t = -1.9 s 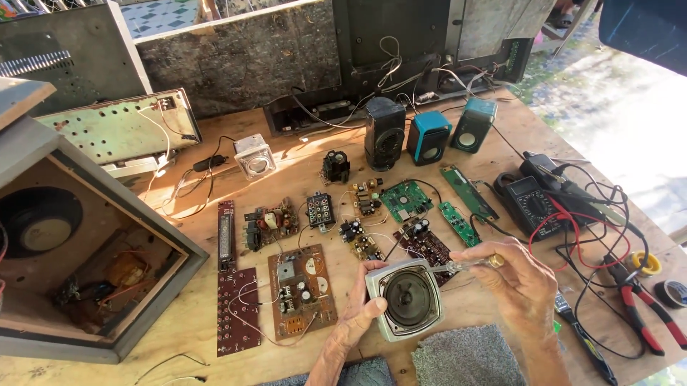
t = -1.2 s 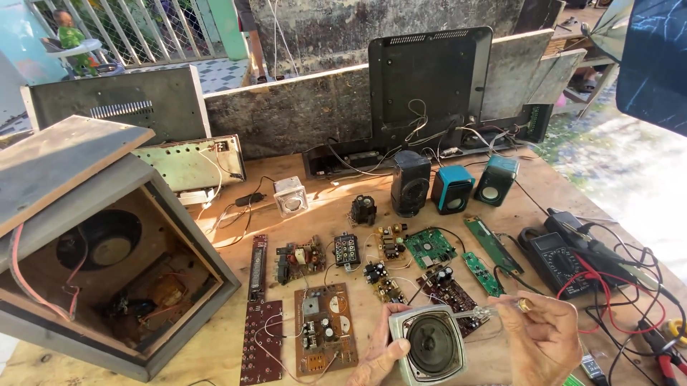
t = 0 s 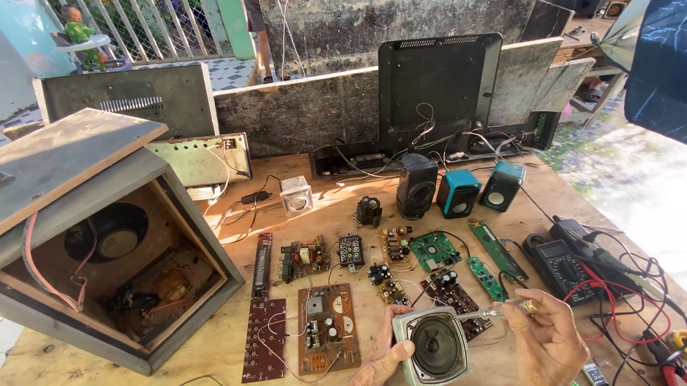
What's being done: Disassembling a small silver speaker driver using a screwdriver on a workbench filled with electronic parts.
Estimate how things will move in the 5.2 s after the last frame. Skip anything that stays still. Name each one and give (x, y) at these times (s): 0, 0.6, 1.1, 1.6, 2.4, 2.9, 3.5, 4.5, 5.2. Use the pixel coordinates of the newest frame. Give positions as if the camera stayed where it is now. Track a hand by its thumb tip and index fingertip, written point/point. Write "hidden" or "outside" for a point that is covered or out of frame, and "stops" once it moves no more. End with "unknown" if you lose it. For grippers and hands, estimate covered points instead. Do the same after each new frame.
clear-handled tester screwdriver: (496, 311) (492, 317) (494, 317) (503, 322) (501, 323) (501, 321) (496, 319) (498, 325) (449, 362)
right hand: (503, 302)/(522, 292) (504, 323)/(499, 298) (498, 313)/(502, 305) (516, 322)/(513, 301) (511, 322)/(511, 305) (515, 315)/(512, 292) (499, 315)/(498, 304) (509, 326)/(506, 310) (448, 366)/(432, 329)

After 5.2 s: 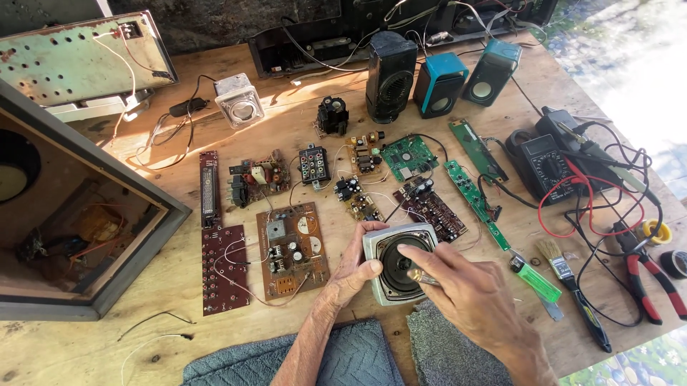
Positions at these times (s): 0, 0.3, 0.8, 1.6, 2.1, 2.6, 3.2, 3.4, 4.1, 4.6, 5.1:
clear-handled tester screwdriver: (421, 277) (427, 269) (469, 298) (452, 282) stops
black-handled paintbrush: (573, 289) (573, 289) (573, 289) (576, 288) (597, 279) (465, 278) (460, 278) (471, 283) (453, 317) (527, 300) (568, 284)
right hand: (420, 282)/(403, 247) (416, 279)/(412, 246) (458, 310)/(454, 291) (588, 334)/(598, 312) (594, 276)/(596, 265) (479, 291)/(459, 281) (458, 286)/(453, 272) (474, 286)/(473, 284) (463, 314)/(459, 311) (528, 293)/(525, 293) (577, 317)/(561, 286)

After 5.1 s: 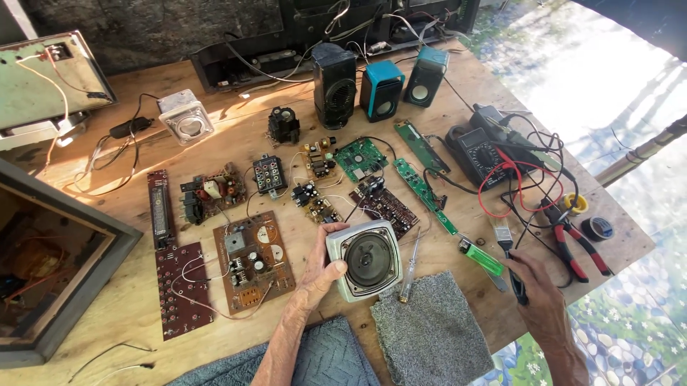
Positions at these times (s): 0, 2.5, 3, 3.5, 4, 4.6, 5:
small silver speaker: (365, 259) (384, 257) (368, 269) (360, 264) stops
clear-handled tester screwdriver: (411, 268) (411, 268) (413, 271) (458, 235) (433, 231) stops
left hand: (345, 262)/(347, 230) (384, 272)/(351, 230) (353, 277)/(339, 240) (345, 271)/(328, 236) (346, 271)/(334, 238) stops
right hand: (520, 286)/(503, 259) outside/(475, 381) (433, 292)/(408, 286) (464, 243)/(477, 233) (443, 238)/(458, 228) (437, 237)/(442, 228) (441, 241)/(441, 229)

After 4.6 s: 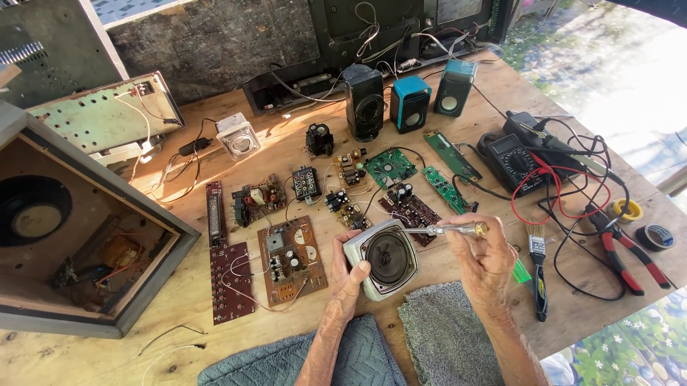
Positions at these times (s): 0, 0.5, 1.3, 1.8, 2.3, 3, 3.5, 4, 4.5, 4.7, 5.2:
small silver speaker: (381, 259) (382, 260) (383, 260) (383, 261) (382, 260) (392, 268) (397, 272) stops
clear-handled tester screwdriver: (448, 229) (453, 229) (452, 225) (452, 228) (452, 230) (464, 259) (473, 279) stops
left hand: (365, 263)/(359, 236) (368, 264)/(360, 234) (371, 266)/(359, 234) (374, 267)/(359, 233) (371, 267)/(358, 234) (386, 280)/(369, 240) (400, 292)/(380, 243) stops
right hand: (451, 230)/(456, 223) (455, 234)/(455, 224) (460, 223)/(468, 210) (466, 222)/(464, 211) (462, 228)/(463, 209) (479, 270)/(471, 262) (476, 283)/(468, 289) (478, 287)/(477, 267) (472, 283)/(474, 270) stops

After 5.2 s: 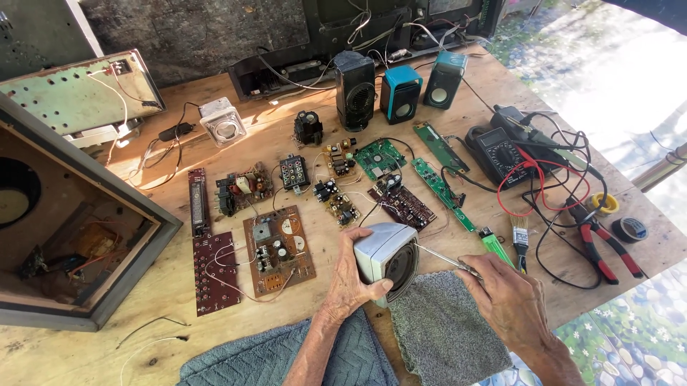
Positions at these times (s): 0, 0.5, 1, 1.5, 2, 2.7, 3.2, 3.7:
small silver speaker: (386, 262) (389, 263) (388, 261) (390, 260) (393, 257) (398, 253) stops
clear-handled tester screwdriver: (462, 266) (463, 271) (461, 266) (458, 275) (441, 278) (454, 261) (452, 254) (451, 248)
left hand: (390, 282)/(368, 234) (391, 285)/(370, 234) (390, 283)/(369, 235) (392, 285)/(371, 234) (375, 318)/(359, 245) outside outside outside
right hand: (458, 275)/(462, 260) (460, 276)/(457, 272) (459, 272)/(456, 267) (452, 283)/(454, 272) (447, 291)/(442, 278) (457, 275)/(450, 266) unknown

